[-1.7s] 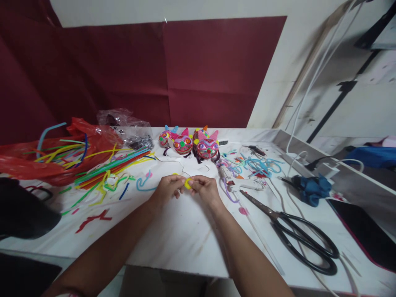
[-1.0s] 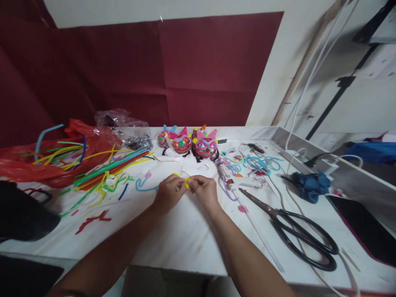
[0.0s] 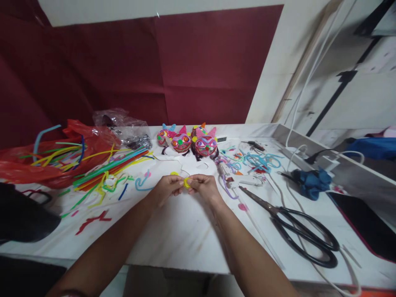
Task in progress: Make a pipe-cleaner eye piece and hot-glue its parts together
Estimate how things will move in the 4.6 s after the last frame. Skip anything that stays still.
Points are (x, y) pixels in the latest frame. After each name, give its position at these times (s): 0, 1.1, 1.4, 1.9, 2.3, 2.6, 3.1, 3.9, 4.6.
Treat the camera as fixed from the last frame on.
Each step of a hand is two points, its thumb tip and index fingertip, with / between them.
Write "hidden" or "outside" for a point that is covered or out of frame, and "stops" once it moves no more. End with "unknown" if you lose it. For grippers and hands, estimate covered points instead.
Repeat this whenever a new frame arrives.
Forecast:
yellow felt disc: (187, 183) (188, 180) (186, 179) (176, 175) (166, 170) stops
yellow felt disc: (174, 174) (174, 174) (174, 174) (174, 174) (174, 174) (174, 174) (174, 175) (184, 177) (184, 180)
left hand: (187, 183)/(185, 184) (186, 179)/(185, 183) (189, 181)/(185, 183) (179, 176)/(175, 177) (168, 169)/(166, 171) (159, 166)/(162, 168) (174, 178)/(176, 175) (186, 178)/(184, 176) (185, 182)/(189, 181)

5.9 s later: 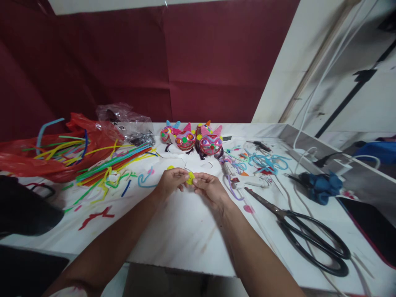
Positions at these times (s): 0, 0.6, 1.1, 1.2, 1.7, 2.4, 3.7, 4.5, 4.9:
left hand: (192, 176)/(189, 176) (192, 178)/(190, 180) (189, 180)/(189, 182) stops

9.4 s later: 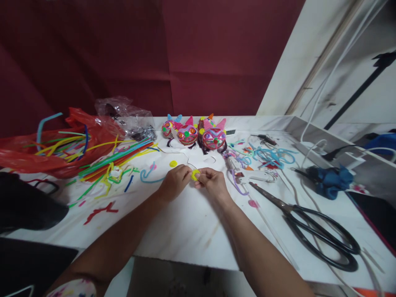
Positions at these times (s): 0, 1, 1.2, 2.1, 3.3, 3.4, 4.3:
yellow felt disc: (196, 175) (196, 176) (196, 176) (196, 176) (194, 172) (194, 171) (174, 167)

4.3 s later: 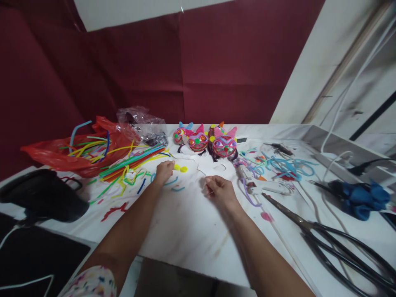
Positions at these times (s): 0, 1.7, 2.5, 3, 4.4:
pink felt disc: (164, 171) (164, 171) (184, 175) (186, 178) (186, 178)
bent red pipe cleaner: (114, 210) (114, 210) (114, 210) (114, 210) (166, 172)
right hand: (204, 177)/(205, 181) (202, 198)/(197, 202) (195, 203)/(193, 210) (193, 207)/(191, 213) (295, 226)/(281, 215)

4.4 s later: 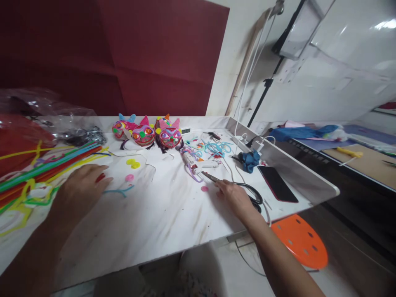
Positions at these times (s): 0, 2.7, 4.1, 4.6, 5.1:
bent red pipe cleaner: (100, 177) (83, 186) stops
small orange felt piece: hidden (198, 144) (149, 180) (146, 183) (146, 184)
left hand: (113, 178)/(116, 173) (130, 176)/(137, 175) (146, 185)/(149, 183) (147, 184)/(145, 189) (146, 184)/(142, 191)
right hand: (221, 192)/(213, 187) (202, 144)/(200, 146) (144, 185)/(151, 178) (140, 185)/(145, 184) (142, 186)/(147, 188)

